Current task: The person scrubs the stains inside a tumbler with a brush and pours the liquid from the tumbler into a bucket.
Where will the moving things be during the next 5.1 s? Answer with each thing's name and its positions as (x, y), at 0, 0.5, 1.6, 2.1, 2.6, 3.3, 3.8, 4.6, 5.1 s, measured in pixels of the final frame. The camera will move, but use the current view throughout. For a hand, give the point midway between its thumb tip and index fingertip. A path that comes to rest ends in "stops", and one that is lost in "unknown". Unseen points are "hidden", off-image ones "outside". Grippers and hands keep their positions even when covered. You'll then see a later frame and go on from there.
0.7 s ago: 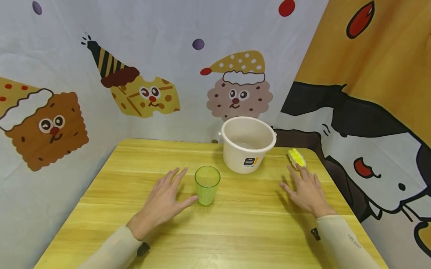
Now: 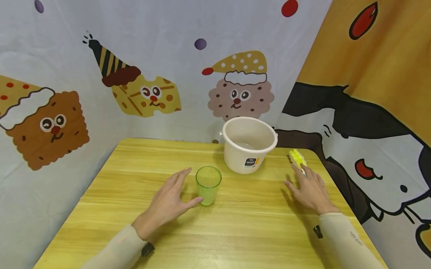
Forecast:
left hand: (196, 183) (200, 183) (205, 182) (208, 180) (211, 180) stops
right hand: (290, 173) (294, 173) (304, 174) (307, 176) (308, 177) (310, 179) (313, 181) (311, 184) (310, 184)

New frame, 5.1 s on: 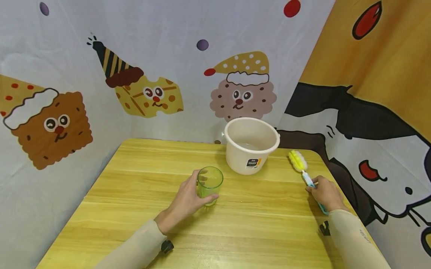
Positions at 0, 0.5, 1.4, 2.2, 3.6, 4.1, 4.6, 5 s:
yellow sponge brush with teal and white handle: (308, 180) (307, 181) (306, 180) (307, 180) (306, 172) (306, 167) (305, 161) (303, 158)
right hand: (313, 185) (311, 186) (310, 186) (310, 186) (310, 180) (309, 175) (307, 169) (306, 167)

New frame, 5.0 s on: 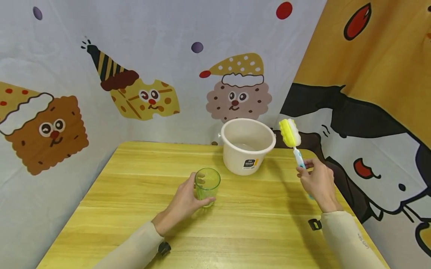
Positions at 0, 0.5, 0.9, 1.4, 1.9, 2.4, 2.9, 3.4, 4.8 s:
yellow sponge brush with teal and white handle: (299, 158) (296, 157) (291, 157) (285, 157) (277, 159) (270, 161) (262, 164) (257, 165) (244, 170)
right hand: (302, 166) (299, 165) (295, 165) (290, 167) (284, 169) (278, 172) (271, 174) (266, 173) (258, 171)

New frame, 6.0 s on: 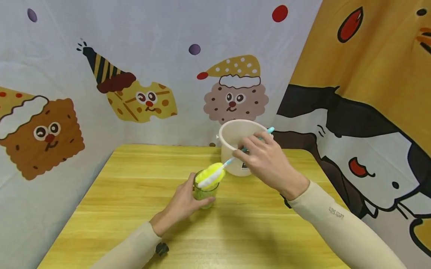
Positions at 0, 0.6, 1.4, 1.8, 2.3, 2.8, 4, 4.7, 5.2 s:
yellow sponge brush with teal and white handle: (230, 161) (221, 162) (215, 167) (213, 170) (212, 173) (212, 173) (213, 173) (216, 169) (218, 166)
right hand: (241, 154) (228, 156) (216, 165) (214, 170) (215, 173) (214, 175) (216, 174) (219, 168) (223, 164)

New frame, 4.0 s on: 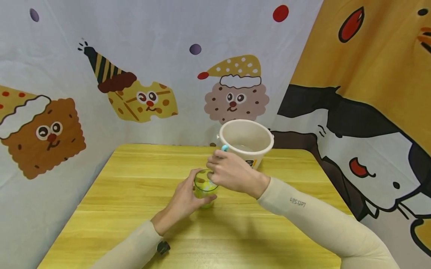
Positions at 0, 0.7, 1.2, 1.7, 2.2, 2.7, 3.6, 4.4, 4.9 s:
yellow sponge brush with teal and white handle: (213, 173) (216, 169) (219, 166) (216, 165) (216, 164) (216, 163) (218, 164) (219, 167) (218, 169)
right hand: (216, 173) (220, 168) (224, 164) (220, 163) (220, 163) (220, 163) (222, 164) (223, 168) (220, 170)

